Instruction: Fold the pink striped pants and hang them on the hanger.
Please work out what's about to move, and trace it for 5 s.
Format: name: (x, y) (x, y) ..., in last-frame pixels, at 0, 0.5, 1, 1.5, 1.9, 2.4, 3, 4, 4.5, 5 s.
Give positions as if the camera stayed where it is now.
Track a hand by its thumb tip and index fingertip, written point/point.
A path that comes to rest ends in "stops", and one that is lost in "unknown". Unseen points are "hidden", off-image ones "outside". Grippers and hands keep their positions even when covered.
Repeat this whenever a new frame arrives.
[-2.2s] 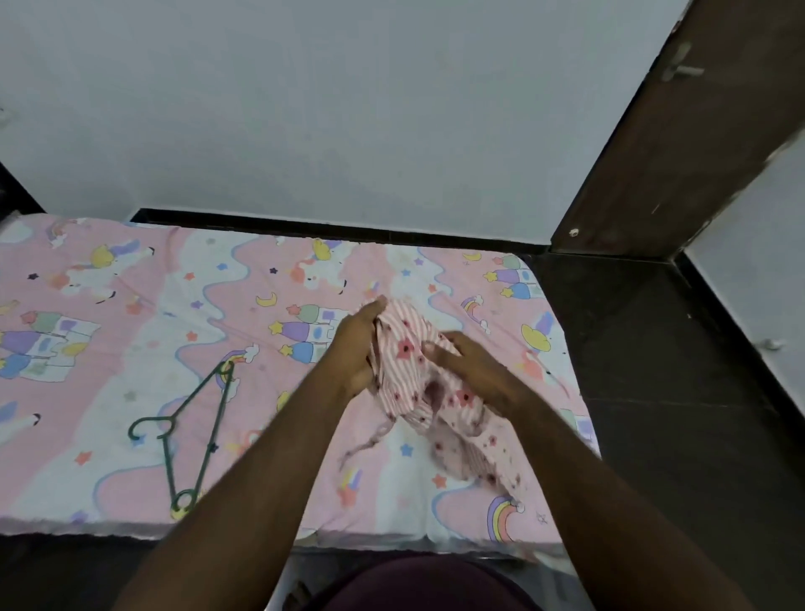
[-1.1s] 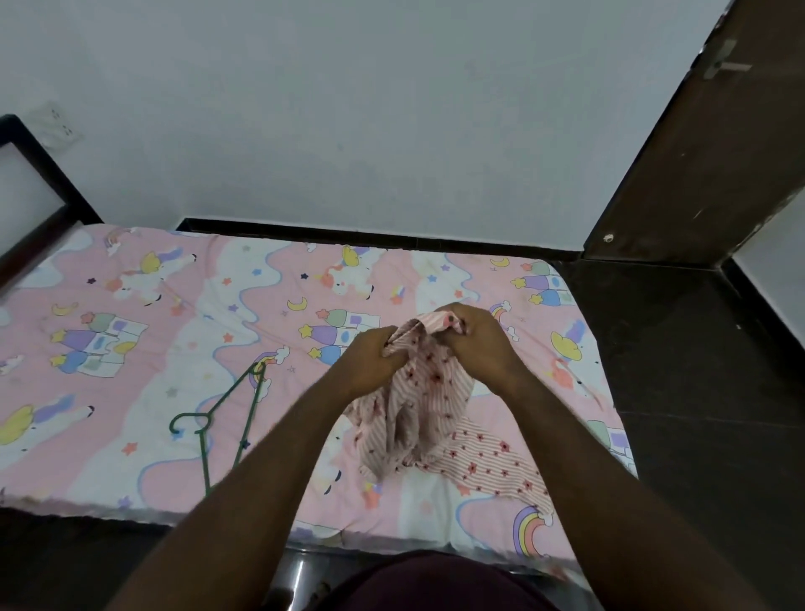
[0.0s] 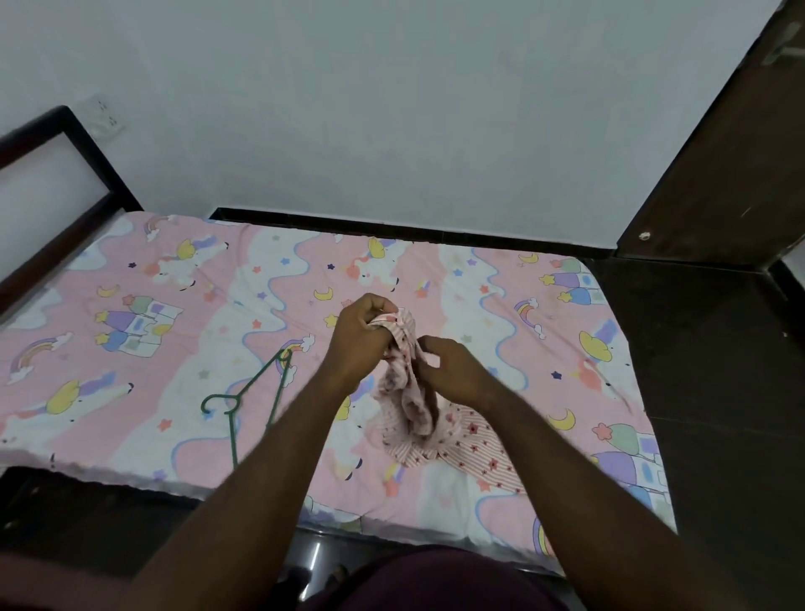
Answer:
pink striped floral pants: (413, 403) (420, 409) (427, 393) (431, 395) (432, 397) (382, 394) (411, 389) outside outside (364, 38)
left hand: (390, 325)/(394, 317) (393, 328)/(409, 333) (373, 307)/(371, 311) (382, 329)/(366, 320) (372, 305)/(362, 319) (344, 276)/(344, 271) (273, 286)/(286, 270) outside outside outside
right hand: (409, 361)/(407, 357) (411, 354)/(408, 347) (446, 347)/(445, 339) (454, 341)/(452, 335) (466, 357)/(459, 334) (452, 361)/(457, 372) (442, 357)/(452, 374) outside outside outside

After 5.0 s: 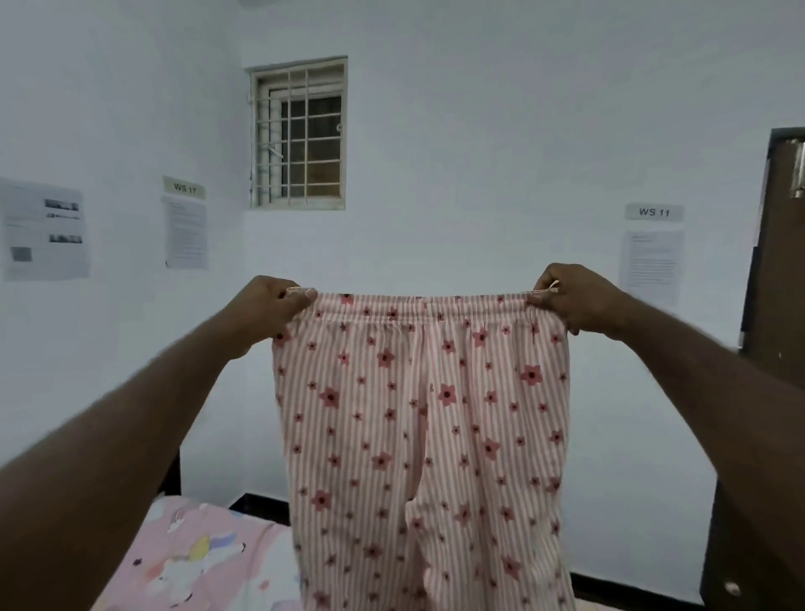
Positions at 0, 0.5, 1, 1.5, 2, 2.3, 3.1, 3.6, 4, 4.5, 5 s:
pink striped floral pants: (425, 447) outside outside outside outside outside outside outside outside outside outside
left hand: (316, 291)/(286, 308) (336, 534)/(328, 541) outside outside outside outside (430, 502)/(425, 517) outside (377, 601)/(381, 591) outside/(408, 607) outside
right hand: (528, 295)/(540, 300) (558, 526)/(549, 521) outside outside (470, 610)/outside (493, 565)/(505, 587) (414, 547)/(420, 522) (459, 577)/(456, 567) outside/(479, 592) outside/(515, 601) outside

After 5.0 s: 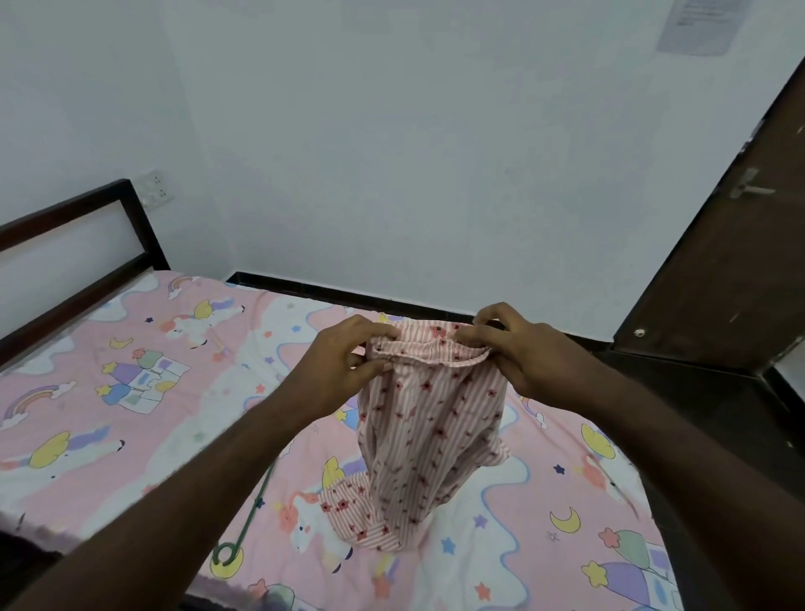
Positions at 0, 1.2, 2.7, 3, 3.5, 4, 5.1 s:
pink striped floral pants: (425, 428) (437, 270) (436, 303) (429, 311) (404, 245) (436, 235) (445, 322)
left hand: (385, 360)/(400, 334) (377, 67)/(372, 76) (416, 240)/(399, 223) (423, 128)/(417, 139) (368, 110)/(354, 114) (454, 185)/(444, 161) (411, 364)/(410, 347)
right hand: (493, 355)/(455, 335) (501, 112)/(532, 97) (436, 140)/(437, 135) (431, 173)/(447, 144) (440, 129)/(443, 132) (540, 207)/(534, 202) (507, 340)/(486, 323)

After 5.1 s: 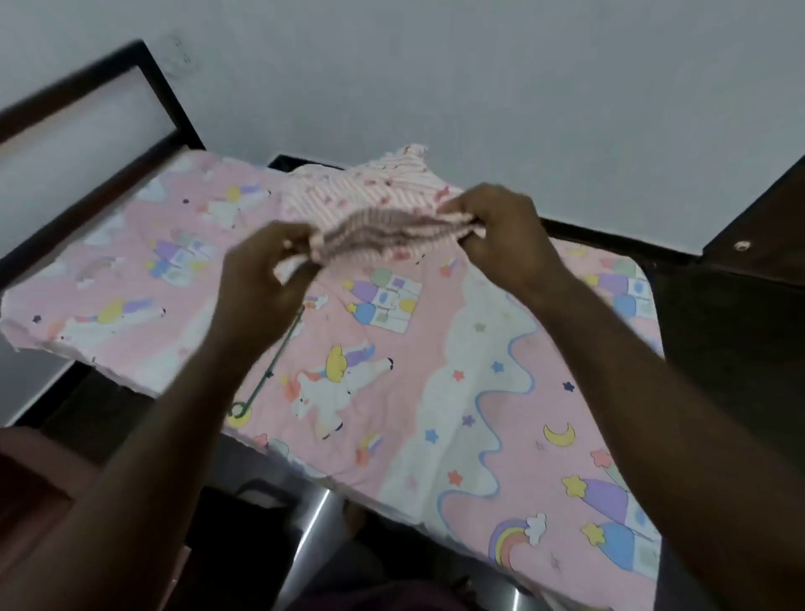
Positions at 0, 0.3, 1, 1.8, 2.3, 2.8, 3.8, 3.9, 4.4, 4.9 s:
pink striped floral pants: (377, 208) (400, 344) (404, 365) (420, 375) (430, 380) (433, 384) (414, 373) (412, 373) (411, 357) (407, 347)
left hand: (321, 259)/(318, 238) (413, 451)/(417, 443) (434, 515)/(434, 505) unknown
right hand: (469, 238)/(447, 214) (492, 437)/(481, 419) (498, 494)/(508, 484) unknown

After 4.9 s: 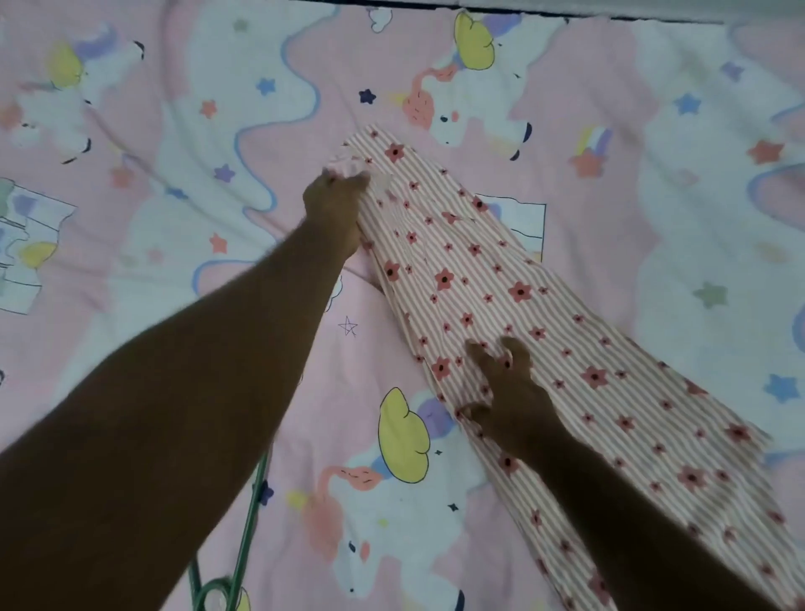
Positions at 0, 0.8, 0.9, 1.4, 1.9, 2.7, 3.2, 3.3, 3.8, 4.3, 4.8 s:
pink striped floral pants: (572, 391) (608, 454) (606, 455) (616, 474) (623, 471) (639, 500) (611, 475) (614, 478) (609, 474) stops
left hand: (371, 177)/(359, 172) (496, 509)/(496, 496) (499, 512)/(496, 501) (529, 527)/(517, 526) (591, 559)/(570, 547) (548, 560)/(546, 563) (540, 544)/(509, 529) (544, 537)/(520, 536) (550, 537)/(541, 556) (554, 522)/(530, 536) (564, 546)/(553, 552)
right hand: (465, 406)/(472, 338) (636, 472)/(625, 459) (652, 464)/(646, 468) (695, 462)/(713, 470) (689, 459)/(709, 483) (689, 441)/(704, 450) (652, 467)/(667, 472) (664, 453)/(689, 467) (667, 460)/(681, 468) (659, 447)/(681, 455) (668, 446)/(668, 442)

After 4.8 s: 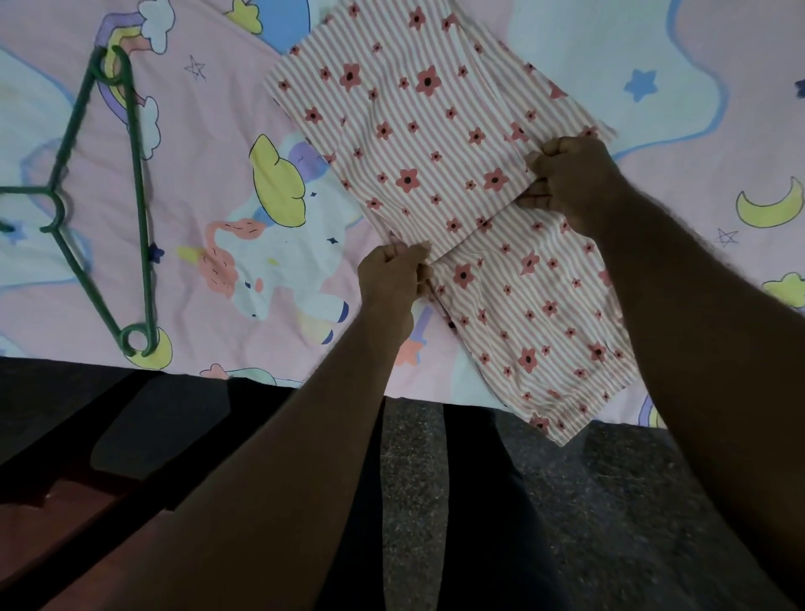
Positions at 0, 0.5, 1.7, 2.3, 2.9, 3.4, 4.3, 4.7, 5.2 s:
pink striped floral pants: (472, 183) (458, 189) (479, 192) (527, 237) (526, 251) (525, 255) (535, 257) (525, 252) (535, 257)
left hand: (426, 253)/(417, 258) (425, 206)/(386, 193) (395, 239)/(403, 208) (541, 373)/(537, 370) (552, 436)/(542, 434) (542, 440)/(543, 438) (422, 192)/(414, 165) (386, 151)/(364, 149) (329, 233)/(323, 245)
right hand: (525, 155)/(530, 158) (488, 130)/(490, 129) (541, 104)/(540, 101) (661, 285)/(675, 307) (659, 334)/(662, 348) (660, 341)/(650, 351) (608, 355)/(601, 368) (604, 363)/(616, 358) (693, 290)/(698, 283)

